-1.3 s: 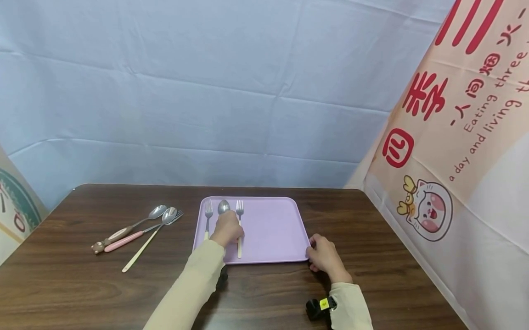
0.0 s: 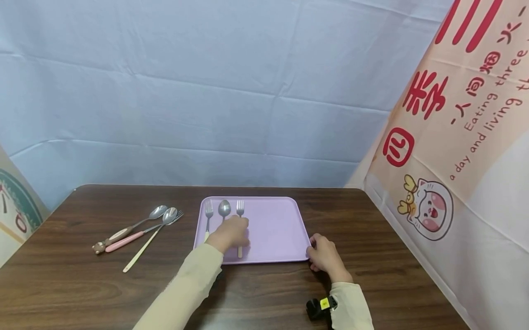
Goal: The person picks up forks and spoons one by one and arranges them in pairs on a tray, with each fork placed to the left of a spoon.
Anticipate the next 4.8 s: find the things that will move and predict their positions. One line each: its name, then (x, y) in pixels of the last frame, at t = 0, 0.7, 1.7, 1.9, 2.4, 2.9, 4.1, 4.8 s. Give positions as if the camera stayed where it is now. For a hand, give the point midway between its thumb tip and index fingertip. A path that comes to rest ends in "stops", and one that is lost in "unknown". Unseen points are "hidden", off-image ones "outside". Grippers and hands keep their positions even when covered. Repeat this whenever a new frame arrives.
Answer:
left hand: (252, 237) (251, 245) (240, 243) (237, 243) (216, 237) (197, 239) (170, 243) (157, 242)

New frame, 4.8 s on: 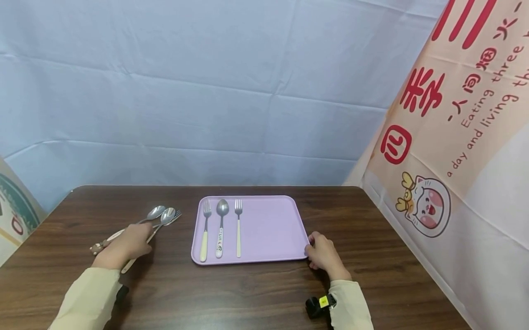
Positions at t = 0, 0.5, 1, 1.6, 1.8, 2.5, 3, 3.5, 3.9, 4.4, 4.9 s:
spoon with thin cream handle: (149, 239) (149, 238) (149, 238) (149, 238) (147, 240) (148, 240) (147, 232) (148, 234) (156, 234) (163, 234) (176, 230)
left hand: (155, 243) (152, 241) (151, 240) (152, 240) (154, 241) (154, 243) (152, 235) (153, 236) (162, 237) (166, 239) (181, 235)

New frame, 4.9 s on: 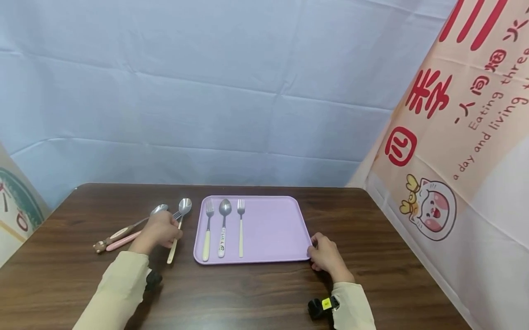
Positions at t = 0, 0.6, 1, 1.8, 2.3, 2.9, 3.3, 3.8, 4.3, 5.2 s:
spoon with thin cream handle: (179, 229) (198, 227) (210, 226) (234, 227) (244, 227) (254, 229) stops
left hand: (183, 234) (202, 231) (215, 231) (239, 231) (250, 231) (258, 232) (259, 230) stops

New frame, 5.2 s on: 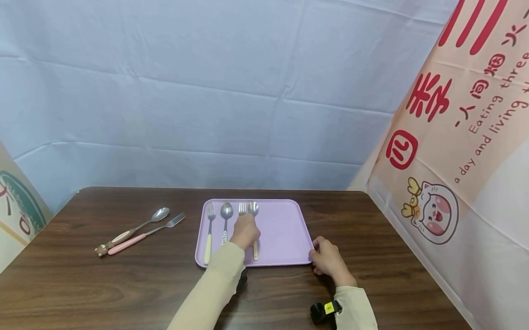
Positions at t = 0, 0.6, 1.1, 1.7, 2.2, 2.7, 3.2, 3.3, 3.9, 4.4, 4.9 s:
left hand: (260, 230) (269, 236) (263, 238) (257, 240) (248, 238) (237, 233) (216, 230) (213, 231) (192, 232) (178, 235) (164, 238)

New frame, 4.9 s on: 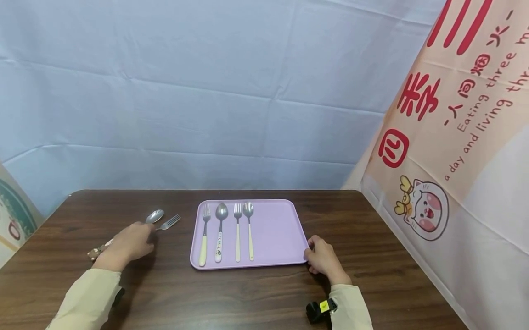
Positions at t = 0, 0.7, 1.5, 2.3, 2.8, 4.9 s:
fork with pink handle: (140, 237) (140, 237) (140, 237) (141, 237) (142, 238) (158, 235)
left hand: (159, 240) (145, 240) (143, 241) (144, 241) (144, 244) (161, 250)

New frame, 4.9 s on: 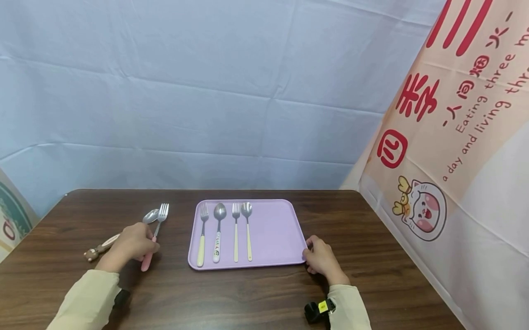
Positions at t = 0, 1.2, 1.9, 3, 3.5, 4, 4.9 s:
fork with pink handle: (155, 236) (177, 232) (190, 230) (220, 228) (233, 230) (245, 233) (260, 234)
left hand: (158, 250) (182, 242) (193, 239) (224, 239) (236, 241) (249, 243) (267, 243)

